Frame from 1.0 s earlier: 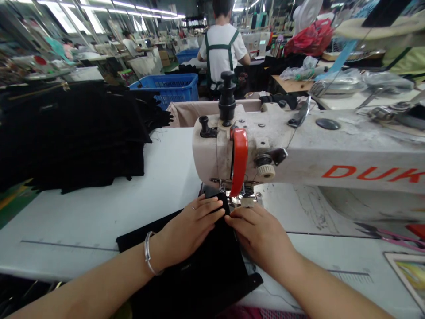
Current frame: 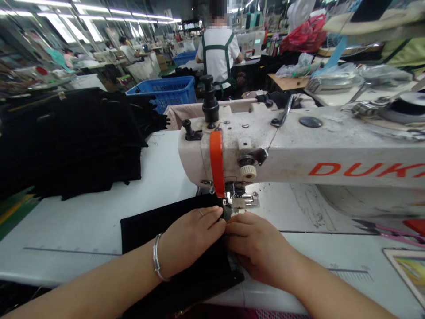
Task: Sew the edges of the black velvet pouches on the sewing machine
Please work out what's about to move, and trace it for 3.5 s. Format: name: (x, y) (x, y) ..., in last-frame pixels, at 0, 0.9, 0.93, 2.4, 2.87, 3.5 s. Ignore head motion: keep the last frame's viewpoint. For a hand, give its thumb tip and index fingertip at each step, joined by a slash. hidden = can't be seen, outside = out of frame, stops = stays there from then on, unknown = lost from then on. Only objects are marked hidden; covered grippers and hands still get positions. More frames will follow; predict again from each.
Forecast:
black velvet zipper pouch: (176, 248) (178, 240) (178, 240) (181, 185) stops
left hand: (215, 227)/(224, 225) (218, 282)/(225, 253) (218, 280)/(224, 252) (217, 215)/(222, 208) (212, 210)/(217, 210) (216, 203)/(220, 204)
right hand: (234, 248)/(229, 254) (235, 271)/(234, 278) (235, 270)/(234, 277) (231, 220)/(222, 209) (234, 209)/(241, 214) (231, 210)/(226, 210)

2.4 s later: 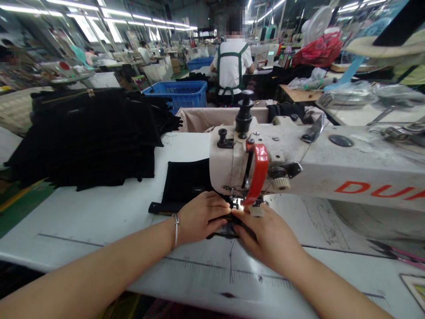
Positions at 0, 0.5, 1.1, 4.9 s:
black velvet zipper pouch: (72, 117) (72, 117) (72, 117) (125, 228)
left hand: (227, 221)/(233, 213) (223, 215)/(227, 215) (226, 208)/(230, 209) (127, 251)/(134, 244)
right hand: (241, 226)/(232, 215) (245, 216)/(250, 222) (241, 216)/(236, 216) (231, 280)/(222, 259)

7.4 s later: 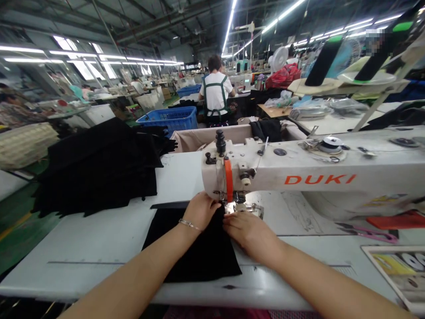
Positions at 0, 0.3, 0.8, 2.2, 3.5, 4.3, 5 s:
black velvet zipper pouch: (191, 242) (190, 240) (187, 234) (190, 233) (192, 234) (194, 234) (190, 226)
left hand: (219, 205)/(220, 205) (215, 225)/(225, 213) (214, 225)/(227, 214) (213, 270)/(228, 241) (220, 270)/(233, 263) (222, 279)/(235, 279) (224, 269)/(234, 271)
right hand: (230, 230)/(222, 231) (230, 233)/(222, 233) (231, 232)/(222, 232) (263, 229)/(242, 222) (243, 279)/(238, 285) (246, 284)/(239, 286) (245, 281)/(231, 270)

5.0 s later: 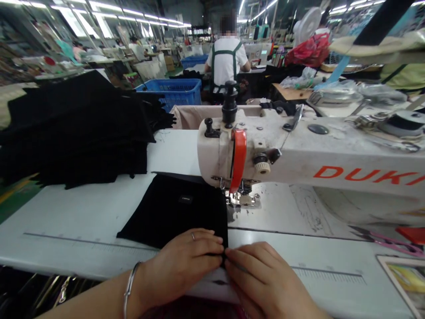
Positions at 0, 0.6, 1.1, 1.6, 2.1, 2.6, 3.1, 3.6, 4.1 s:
black velvet zipper pouch: (181, 213) (184, 187) (186, 173) (186, 166) (177, 200) (164, 250) (185, 253) (188, 257) (173, 265)
left hand: (215, 264)/(226, 267) (216, 226)/(222, 227) (219, 201)/(222, 202) (218, 193)/(222, 192) unknown
right hand: (237, 280)/(223, 266) (230, 238)/(221, 232) (233, 218)/(226, 204) (231, 216)/(226, 203) (233, 217)/(225, 209) (227, 231)/(213, 219) (232, 230)/(222, 223) (238, 246)/(222, 238) (222, 261)/(225, 230)

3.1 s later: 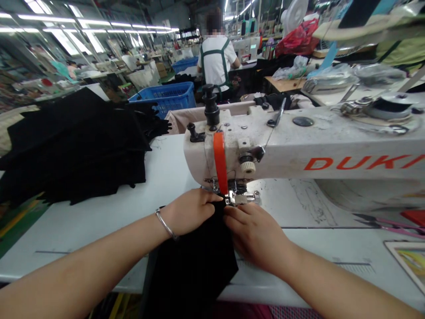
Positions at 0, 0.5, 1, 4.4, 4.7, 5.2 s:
black velvet zipper pouch: (189, 257) (192, 261) (177, 270) (186, 236) (189, 221) (193, 196)
left hand: (212, 207)/(225, 213) (207, 222)/(208, 210) (155, 238)/(158, 220) (221, 308)/(231, 293) (218, 292)/(224, 289) (213, 246)/(226, 243)
right hand: (234, 230)/(224, 224) (242, 245)/(225, 239) (224, 262)/(226, 231) (233, 305)/(222, 310) (231, 284)/(224, 282) (233, 257)/(221, 244)

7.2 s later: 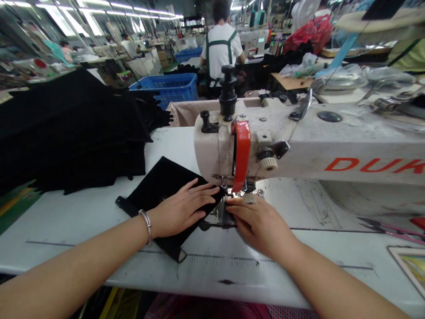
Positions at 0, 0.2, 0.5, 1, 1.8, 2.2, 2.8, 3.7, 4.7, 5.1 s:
black velvet zipper pouch: (169, 202) (168, 214) (172, 235) (182, 257) (180, 244) (183, 242) (179, 239) (185, 189) (189, 183) (188, 181)
left hand: (203, 212)/(216, 203) (202, 220)/(219, 207) (216, 233)/(226, 210) (219, 221)/(231, 210) (220, 288)/(230, 261) (219, 288)/(233, 266) (226, 280)/(234, 260) (224, 214)/(230, 207) (221, 207)/(223, 207) (223, 202)/(225, 203)
right hand: (238, 216)/(226, 211) (238, 216)/(226, 211) (239, 216)/(227, 209) (239, 221)/(229, 218) (247, 272)/(239, 281) (248, 280)/(243, 287) (244, 272)/(226, 257) (242, 216)/(230, 209) (234, 212)/(228, 212) (235, 209)/(229, 208)

